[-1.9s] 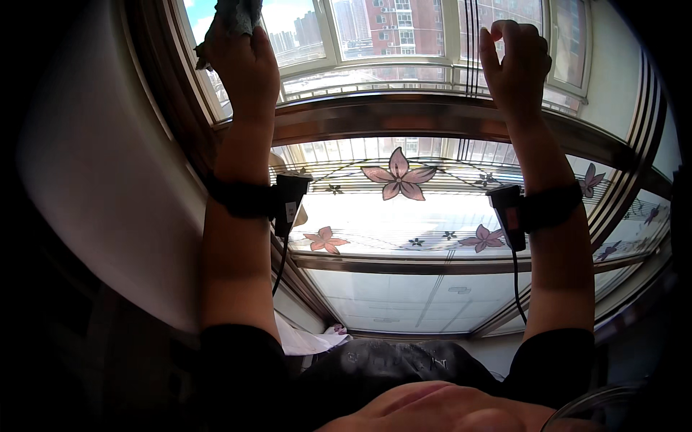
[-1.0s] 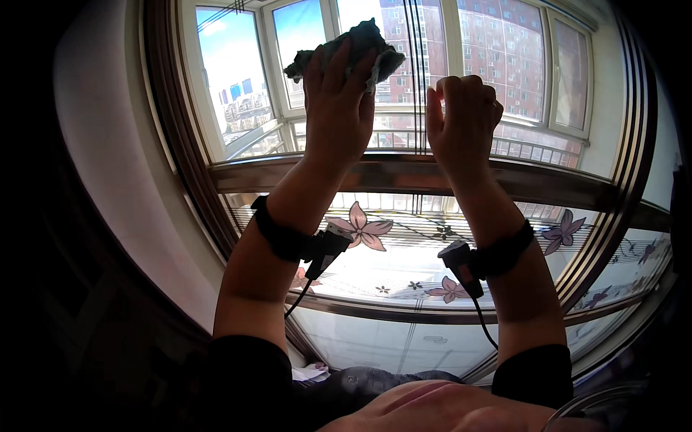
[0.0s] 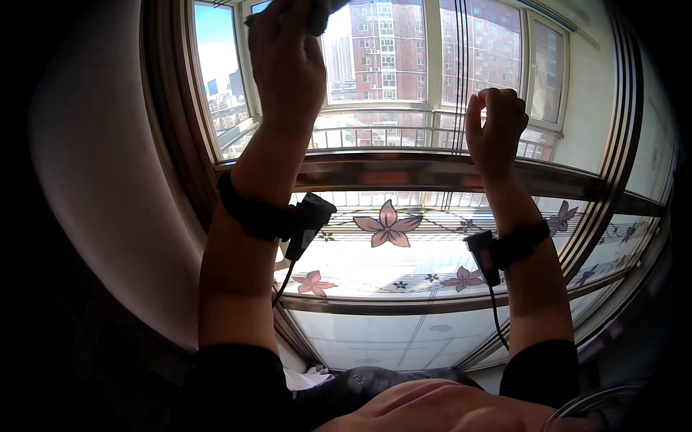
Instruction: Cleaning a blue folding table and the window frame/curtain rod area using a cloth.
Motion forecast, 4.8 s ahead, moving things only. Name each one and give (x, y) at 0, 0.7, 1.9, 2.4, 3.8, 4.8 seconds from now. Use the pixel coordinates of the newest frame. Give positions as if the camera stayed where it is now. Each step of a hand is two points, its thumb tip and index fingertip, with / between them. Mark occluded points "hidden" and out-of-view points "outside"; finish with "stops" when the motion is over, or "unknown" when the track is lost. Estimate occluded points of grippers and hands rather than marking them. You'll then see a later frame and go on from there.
grey-green cloth: (297, 11) outside outside outside (270, 56) (205, 108)
left hand: (318, 28)/(325, 4) (333, 17)/outside outside outside (306, 79)/(304, 50) (242, 100)/(220, 86)
right hand: (471, 96)/(477, 97) (469, 101)/(477, 101) (489, 108)/(498, 108) (495, 107)/(504, 109) (510, 77)/(516, 85) (515, 76)/(520, 86)

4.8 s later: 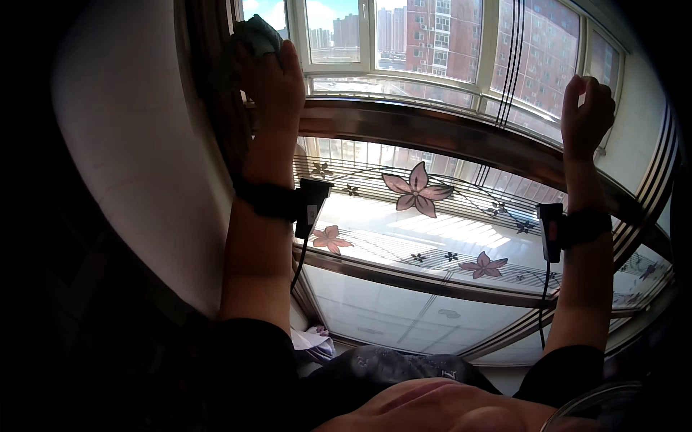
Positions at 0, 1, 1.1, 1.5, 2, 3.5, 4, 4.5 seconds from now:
grey-green cloth: (249, 45) (402, 32) (445, 42) outside outside outside outside outside
left hand: (289, 41)/(267, 26) (448, 69)/(445, 32) (471, 85)/(487, 54) outside outside outside outside outside
right hand: (574, 69)/(578, 81) (566, 71)/(571, 79) (567, 71)/(572, 80) (567, 75)/(571, 83) (570, 77)/(576, 86) (558, 74)/(566, 78) (555, 70)/(562, 75) (560, 77)/(568, 82)

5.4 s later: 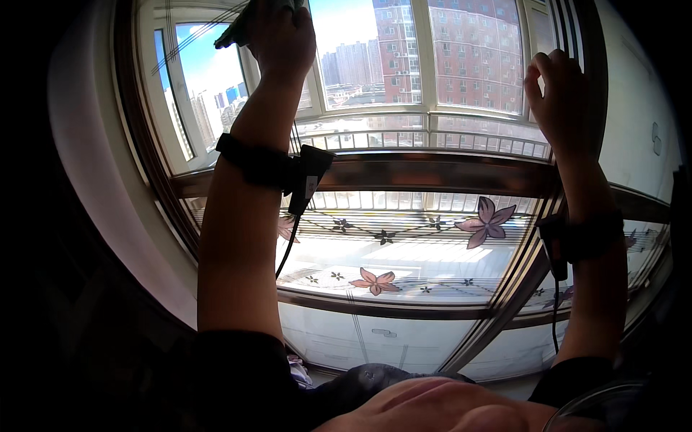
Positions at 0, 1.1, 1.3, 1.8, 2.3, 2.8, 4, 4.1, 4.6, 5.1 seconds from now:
grey-green cloth: (255, 18) outside outside (473, 5) (488, 2) hidden hidden hidden (277, 63) (259, 65)
left hand: (293, 7)/outside (443, 2)/outside outside (492, 28)/(506, 10) (516, 21)/(523, 0) (531, 9)/outside (388, 42)/(385, 4) (374, 43)/(370, 5) (313, 42)/(299, 12) (255, 66)/(226, 38)
right hand: (532, 65)/(539, 68) (558, 59)/(562, 61) (563, 64)/(568, 66) (579, 71)/(578, 60) (578, 69)/(579, 65) (576, 69)/(577, 66) (576, 61)/(579, 56) (576, 62)/(579, 56) (366, 63)/(350, 21) (265, 72)/(272, 42)

